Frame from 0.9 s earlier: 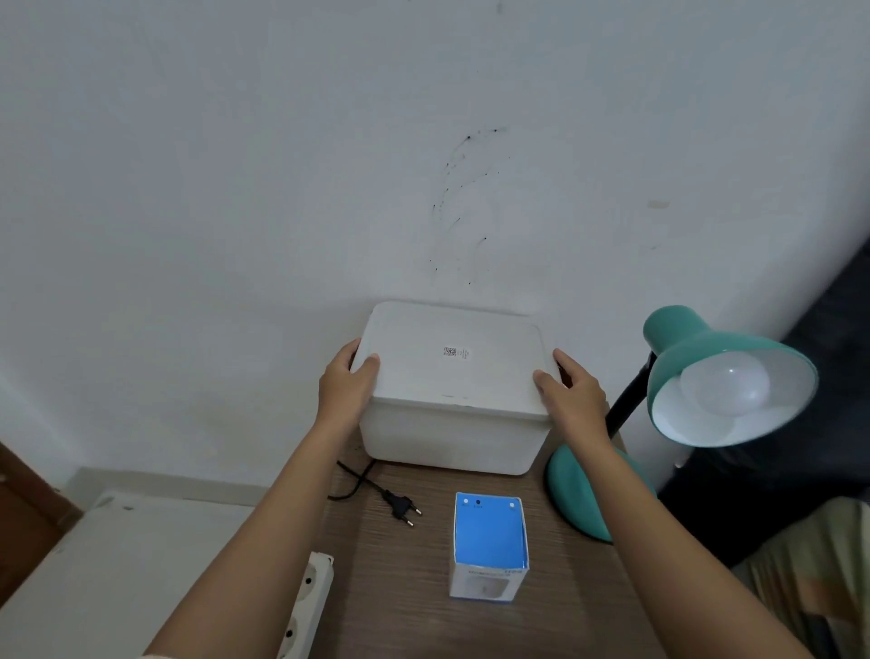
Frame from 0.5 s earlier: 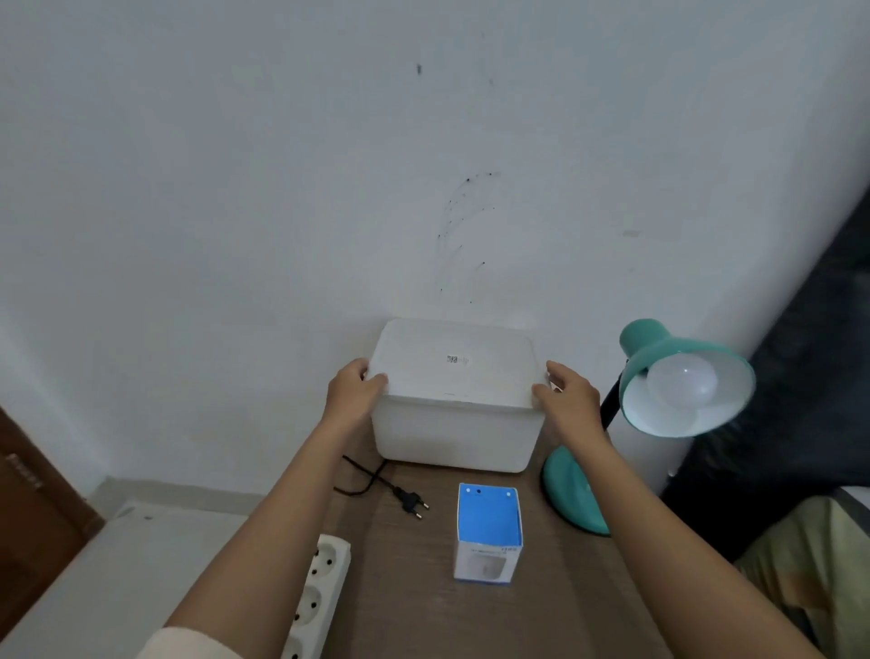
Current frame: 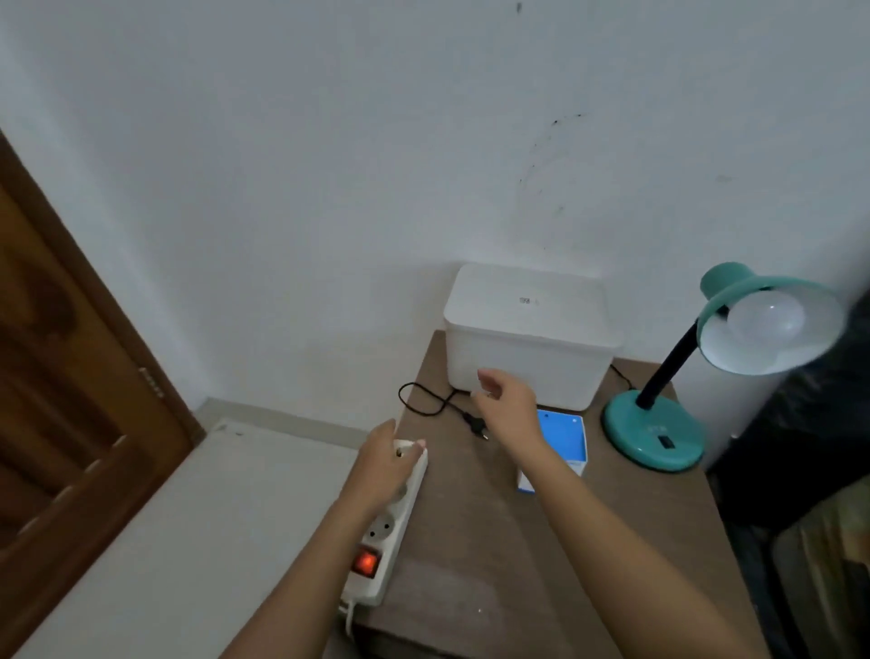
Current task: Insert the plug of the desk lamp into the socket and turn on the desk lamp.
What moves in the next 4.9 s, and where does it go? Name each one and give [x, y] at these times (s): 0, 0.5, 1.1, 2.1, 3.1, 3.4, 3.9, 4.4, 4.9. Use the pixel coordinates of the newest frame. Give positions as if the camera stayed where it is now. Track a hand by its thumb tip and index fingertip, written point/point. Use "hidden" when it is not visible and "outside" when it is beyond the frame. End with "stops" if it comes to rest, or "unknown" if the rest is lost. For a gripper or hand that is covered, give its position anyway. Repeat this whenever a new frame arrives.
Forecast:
black lamp plug with cord: [477, 425] [470, 417] [424, 425] [400, 458] stops
left hand: [423, 439]/[411, 428] [419, 474]/[386, 434] [422, 473]/[399, 442] [418, 492]/[402, 448] [515, 383]/[493, 364] [662, 394]/[627, 366] [648, 442]/[622, 408] stops
right hand: [476, 398]/[479, 375] [471, 424]/[466, 405] [418, 424]/[427, 411] [395, 452]/[398, 452] [583, 411]/[597, 389] [704, 425]/[726, 398] [681, 441]/[696, 427] [666, 432]/[685, 417] [669, 432]/[690, 413]

